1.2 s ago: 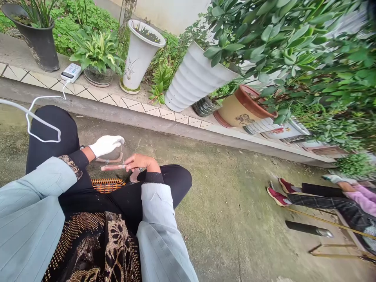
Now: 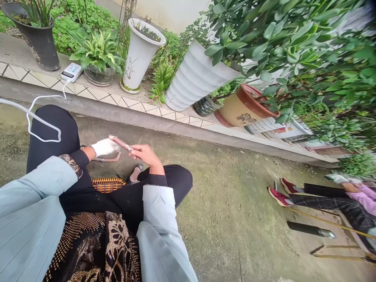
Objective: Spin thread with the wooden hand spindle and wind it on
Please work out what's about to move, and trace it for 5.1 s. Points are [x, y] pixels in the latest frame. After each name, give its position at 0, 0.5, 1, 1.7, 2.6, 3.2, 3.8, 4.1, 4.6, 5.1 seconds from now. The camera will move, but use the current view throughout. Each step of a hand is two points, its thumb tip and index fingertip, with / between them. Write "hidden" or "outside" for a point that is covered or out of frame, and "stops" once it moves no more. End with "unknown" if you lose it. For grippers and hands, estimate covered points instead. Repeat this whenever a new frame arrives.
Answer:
wooden winding stick with thread: [125, 146] [117, 164] [142, 135] [130, 139] [146, 135] [120, 159] [127, 158] [127, 148] [137, 139] [127, 147]
left hand: [118, 148]/[116, 151] [119, 150]/[117, 153] [122, 159]/[120, 163] [120, 151]/[117, 154] [124, 155]/[120, 159] [120, 147]/[118, 149] [120, 151]/[118, 153] [121, 150]/[118, 152] [123, 159]/[120, 163] [121, 146]/[119, 149]
right hand: [131, 152]/[127, 151] [126, 166]/[123, 167] [142, 140]/[140, 141] [133, 148]/[130, 148] [144, 139]/[141, 137] [129, 163]/[124, 162] [130, 161]/[129, 162] [133, 154]/[127, 151] [139, 144]/[137, 144] [133, 154]/[128, 151]

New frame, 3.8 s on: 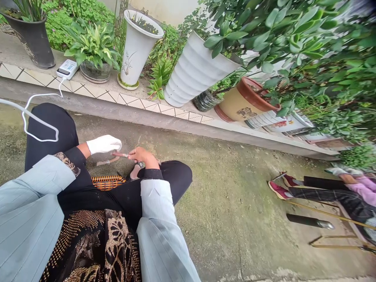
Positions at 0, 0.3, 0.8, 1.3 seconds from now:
wooden winding stick with thread: [126, 156] [125, 146] [136, 136] [126, 145]
left hand: [119, 149]/[116, 151] [120, 148]/[117, 150] [122, 157]/[119, 161] [119, 144]/[118, 147]
right hand: [129, 158]/[128, 159] [131, 152]/[126, 149] [138, 142]/[136, 141] [131, 152]/[127, 149]

